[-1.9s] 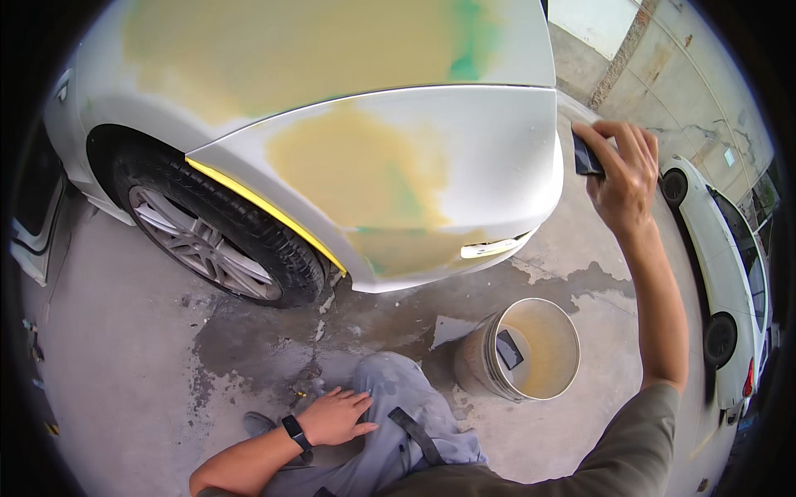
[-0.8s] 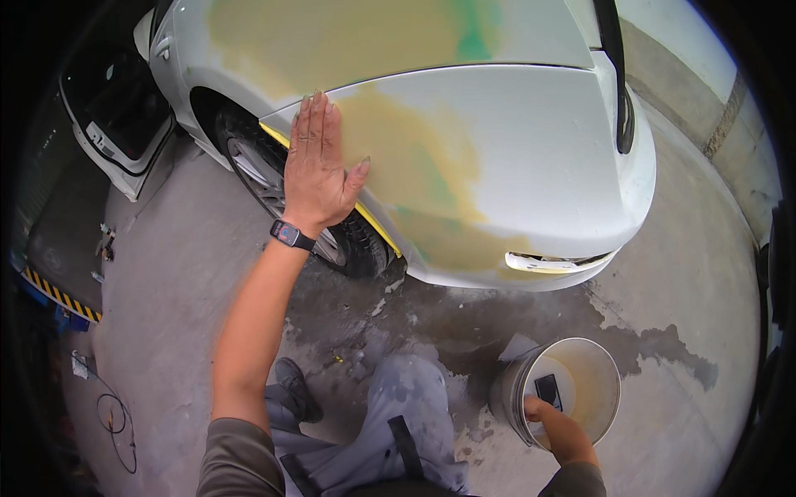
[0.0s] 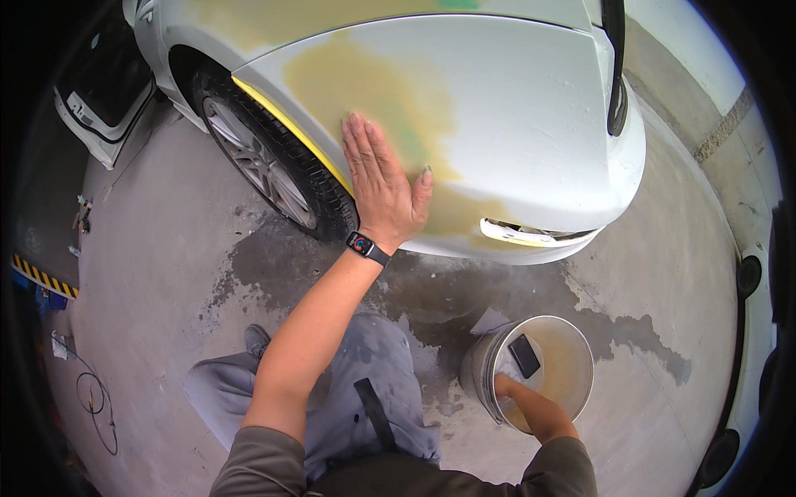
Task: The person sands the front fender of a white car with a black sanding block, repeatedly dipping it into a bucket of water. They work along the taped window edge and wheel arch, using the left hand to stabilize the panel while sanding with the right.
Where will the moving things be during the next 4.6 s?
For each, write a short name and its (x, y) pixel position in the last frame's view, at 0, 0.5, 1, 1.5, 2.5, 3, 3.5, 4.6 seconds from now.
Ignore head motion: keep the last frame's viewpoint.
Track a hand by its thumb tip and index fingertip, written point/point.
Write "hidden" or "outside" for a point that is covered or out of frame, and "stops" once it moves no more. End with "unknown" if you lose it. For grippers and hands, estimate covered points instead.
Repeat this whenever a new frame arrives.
black sanding block wrapped in sandpaper: hidden hidden (505, 372) (494, 386) (545, 329) (595, 256) (519, 208) (411, 170)
left hand: (429, 176)/(366, 127) (390, 116)/(329, 62) (402, 136)/(310, 76) (405, 131)/(312, 73) (400, 145)/(337, 92) (430, 249)/(409, 196) (399, 388)/(404, 377) (399, 385)/(398, 373)
right hand: (482, 392)/(487, 389) (500, 408)/(502, 403) (509, 368)/(511, 366) (489, 378)/(492, 373) (488, 394)/(485, 391) (595, 276)/(586, 236) (524, 248)/(491, 186) (379, 182)/(381, 131)

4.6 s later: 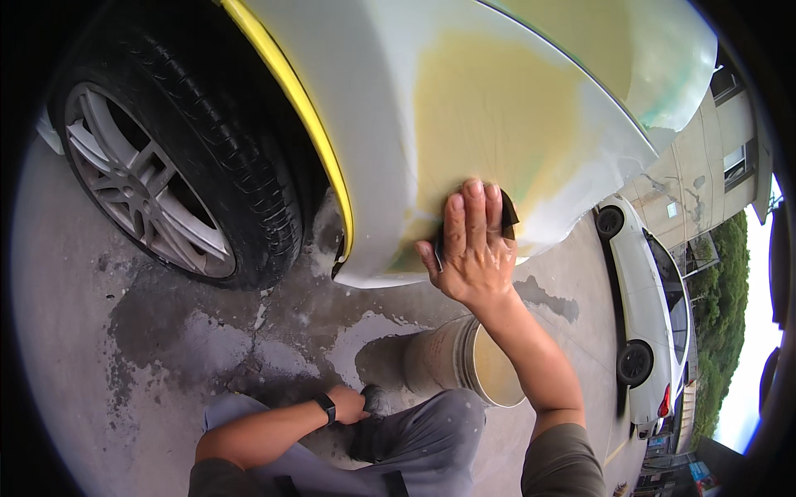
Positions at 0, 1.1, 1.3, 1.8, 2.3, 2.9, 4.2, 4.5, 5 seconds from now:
black sanding block wrapped in sandpaper: (476, 224) (431, 158) (379, 45) (383, 61) (371, 7) (397, 18) outside outside outside
left hand: (367, 417)/(354, 406) (371, 404)/(356, 396) (372, 405)/(356, 396) (376, 402)/(360, 394) (378, 401)/(361, 392) (375, 399)/(358, 391) (379, 396)/(361, 388) (379, 397)/(360, 389) (386, 404)/(370, 395)
right hand: (404, 229)/(424, 162) (368, 190)/(336, 108) (345, 149)/(323, 42) (325, 133)/(287, 25) (336, 81)/outside (355, 80)/outside (373, 47)/outside (397, 12)/outside (471, 24)/outside

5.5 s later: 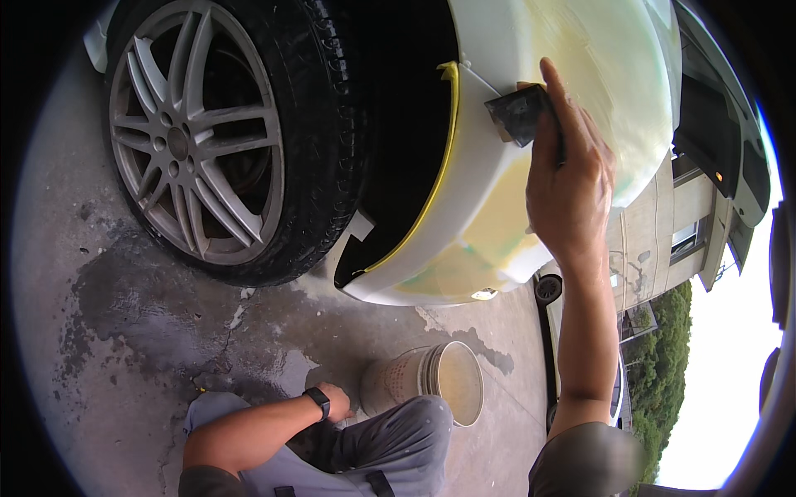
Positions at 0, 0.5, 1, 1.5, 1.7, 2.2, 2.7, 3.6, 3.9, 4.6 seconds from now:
black sanding block wrapped in sandpaper: (525, 117) (511, 110) (500, 104) (493, 77) (496, 93) (471, 193) (441, 238) hidden hidden (497, 282)
left hand: (353, 417)/(336, 409) (351, 415)/(334, 407) (344, 416)/(327, 408) (344, 412)/(325, 405) (342, 414)/(324, 406) (340, 413)/(323, 405) (342, 416)/(323, 411) (320, 420)/(302, 410) (310, 420)/(292, 411) (316, 440)/(302, 427)
right hand: (527, 109)/(538, 56) (476, 81)/(510, 78) (464, 74)/(510, 75) (459, 74)/(507, 72) (456, 84)/(503, 82) (444, 156)/(480, 166) (420, 222)/(444, 226) (395, 416)/(394, 416) (402, 400)/(403, 404) (485, 298)/(492, 269)

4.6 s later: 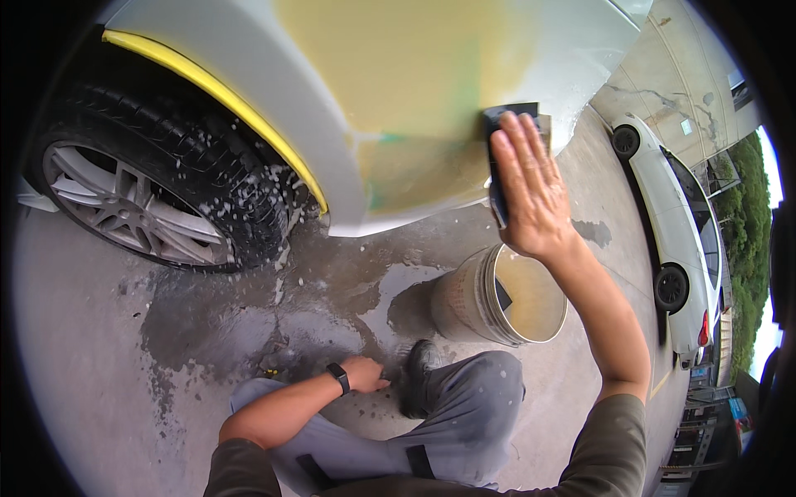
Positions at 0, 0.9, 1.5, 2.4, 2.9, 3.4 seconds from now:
black sanding block wrapped in sandpaper: (512, 159) (386, 223) (389, 212) (359, 229) (365, 110) (431, 301)
left hand: (386, 386)/(374, 374) (403, 384)/(388, 376) (405, 382)/(386, 379) (400, 376)/(381, 372) (392, 371)/(376, 364) (420, 326)/(406, 273)
right hand: (506, 186)/(494, 144) (393, 222)/(348, 214) (386, 237)/(345, 221) (381, 243)/(343, 227) (371, 177)/(320, 131) (445, 300)/(436, 288)

